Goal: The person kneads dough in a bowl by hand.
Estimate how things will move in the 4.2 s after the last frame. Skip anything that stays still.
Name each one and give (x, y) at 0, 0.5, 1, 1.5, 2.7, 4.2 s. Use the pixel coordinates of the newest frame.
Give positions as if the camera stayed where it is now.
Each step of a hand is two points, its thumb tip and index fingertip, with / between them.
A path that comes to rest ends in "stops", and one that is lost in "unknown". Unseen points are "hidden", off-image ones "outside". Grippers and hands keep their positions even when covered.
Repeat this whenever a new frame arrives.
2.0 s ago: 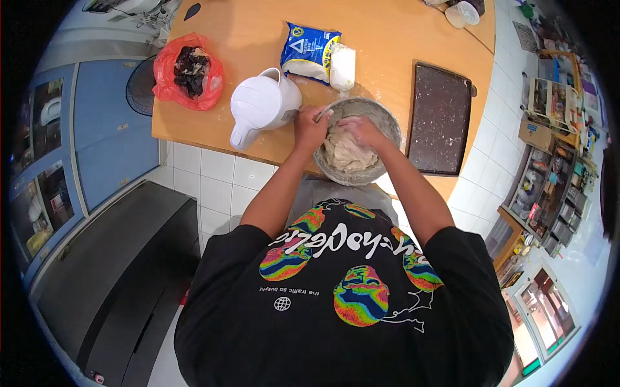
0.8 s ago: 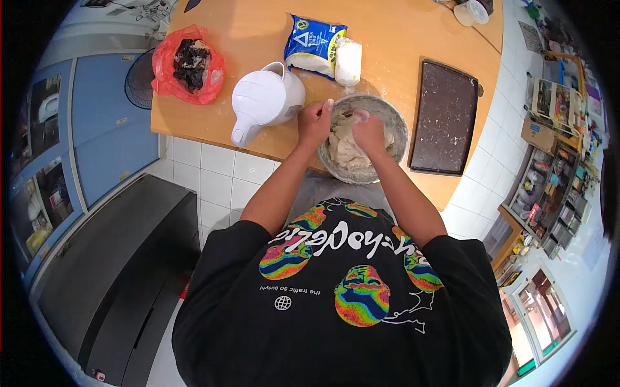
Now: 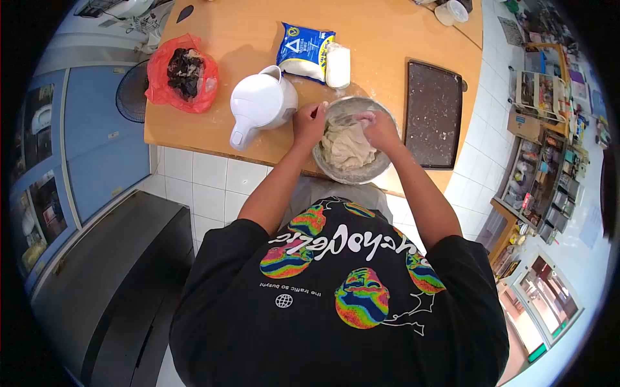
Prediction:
left hand: (325, 104)/(323, 110) (325, 102)/(324, 103) (316, 128)/(314, 119) (317, 130)/(316, 118) (321, 125)/(320, 118) (323, 131)/(322, 128)
right hand: (361, 122)/(355, 119) (335, 132)/(330, 129) (343, 126)/(340, 118) (336, 124)/(330, 115) (368, 156)/(365, 130) (370, 153)/(355, 136)

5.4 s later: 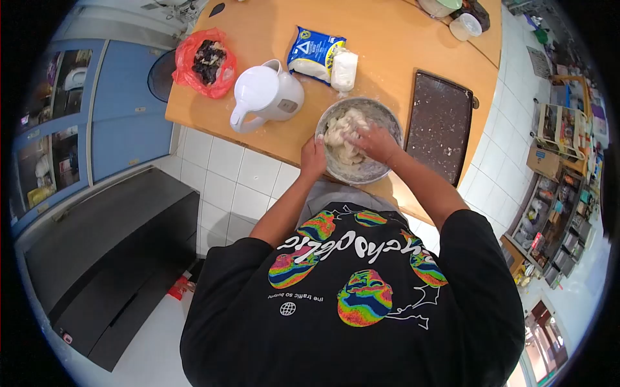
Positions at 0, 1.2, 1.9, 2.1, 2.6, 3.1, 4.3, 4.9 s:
metal mixing bowl: (358, 141) (357, 140) (349, 134) (350, 133) (349, 131) (347, 128) (352, 133) (353, 137)
lump of pale dough: (347, 134) (351, 135) (348, 130) (349, 132) (340, 123) (341, 123) (346, 130) (353, 130)
left hand: (320, 134)/(323, 130) (319, 136)/(323, 137) (312, 132)/(317, 132) (314, 131)/(316, 126) (311, 126)/(314, 116) (308, 118)/(307, 110) (313, 121)/(314, 114) (314, 123)/(316, 115)
right hand: (361, 144)/(345, 133) (359, 141)/(348, 136) (364, 122)/(360, 108) (376, 135)/(368, 113) (346, 137)/(334, 121) (358, 124)/(353, 108) (355, 131)/(352, 113) (333, 132)/(337, 117)

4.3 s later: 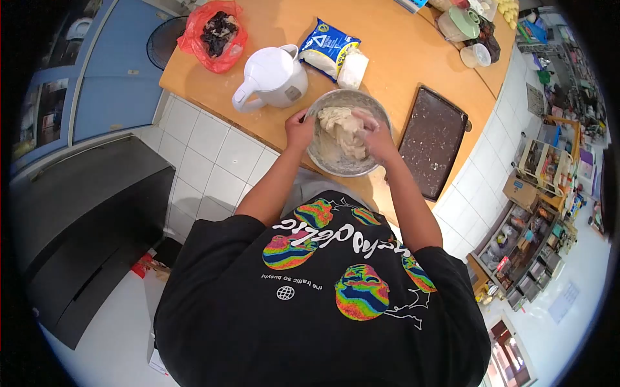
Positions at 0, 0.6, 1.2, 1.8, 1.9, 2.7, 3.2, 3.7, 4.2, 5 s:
right hand: (353, 131)/(354, 114) (331, 128)/(338, 114) (356, 144)/(359, 122) (352, 132)/(356, 125) (351, 149)/(356, 137) (352, 142)/(351, 119) (347, 112)/(357, 114) (351, 141)/(335, 126) (349, 130)/(347, 112) (342, 127)/(341, 108)

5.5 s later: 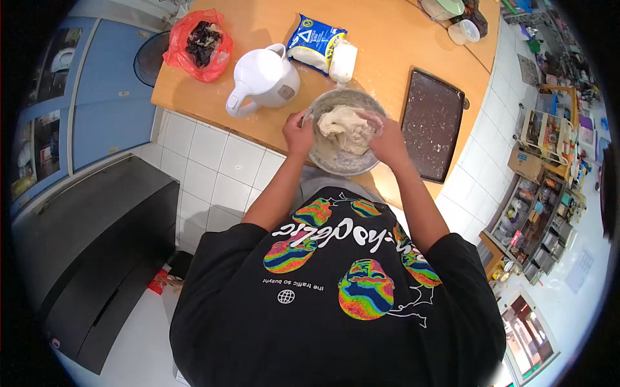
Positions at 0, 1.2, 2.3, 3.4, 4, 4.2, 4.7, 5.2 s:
lump of pale dough: (346, 129) (351, 135) (347, 133) (355, 140) (350, 125) stops
left hand: (309, 116)/(307, 108) (314, 113)/(311, 106) (312, 113)/(310, 106) (322, 107)/(324, 101) (319, 126)/(319, 106) (320, 129)/(324, 108) (325, 111)/(332, 94) (315, 128)/(318, 110)
right hand: (360, 133)/(358, 111) (365, 147)/(363, 128) (342, 129)/(339, 114) (361, 157)/(358, 139) (359, 143)/(354, 126) (364, 151)/(365, 134) (350, 146)/(343, 131) (344, 149)/(351, 129)

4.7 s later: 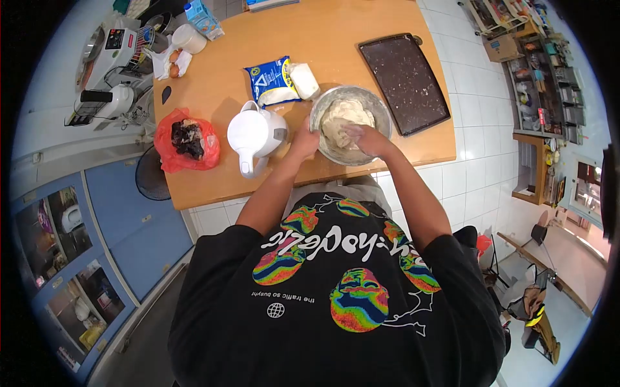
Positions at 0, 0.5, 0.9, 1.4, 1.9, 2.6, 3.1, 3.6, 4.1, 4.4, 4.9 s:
metal mixing bowl: (351, 125) (349, 130) (352, 130) (347, 130) (347, 135) (346, 137) stops
lump of pale dough: (347, 122) (347, 125) (346, 127) (342, 126) (343, 130) (342, 131) (341, 136) stops
left hand: (318, 128)/(314, 112) (320, 147)/(313, 131) (317, 133)/(315, 122) (319, 135)/(316, 122) (318, 148)/(314, 137) (311, 141)/(307, 122) (317, 149)/(310, 133) (315, 151)/(309, 134) (314, 144)/(305, 124) stops
right hand: (357, 141)/(343, 134) (354, 147)/(348, 127) (366, 125)/(359, 112) (352, 125)/(345, 115) (347, 143)/(343, 122) (332, 142)/(333, 132) (355, 112)/(352, 107) (334, 132)/(326, 118) (334, 152)/(326, 138) (332, 145)/(319, 138) (346, 162)/(341, 141)

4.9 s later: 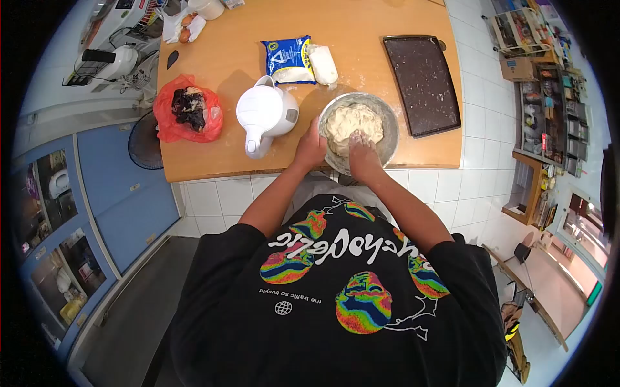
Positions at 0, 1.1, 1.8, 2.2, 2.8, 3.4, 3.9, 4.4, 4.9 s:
metal mixing bowl: (357, 134) (358, 132) (362, 132) (363, 132) (367, 121) (364, 116) (365, 117) (363, 118) (360, 117)
lump of pale dough: (354, 127) (351, 128) (352, 128) (357, 128) (362, 119) stops
left hand: (321, 134)/(317, 114) (323, 135)/(321, 116) (326, 137)/(317, 117) (328, 140)/(313, 123) (337, 139)/(322, 122) stops
right hand: (354, 153)/(352, 132) (361, 119)/(358, 111) (363, 123)/(359, 114) (361, 116)/(352, 110) (376, 135)/(370, 114) (377, 131)/(358, 116) (370, 123)/(350, 120) (377, 141)/(358, 120) (363, 115)/(347, 110)

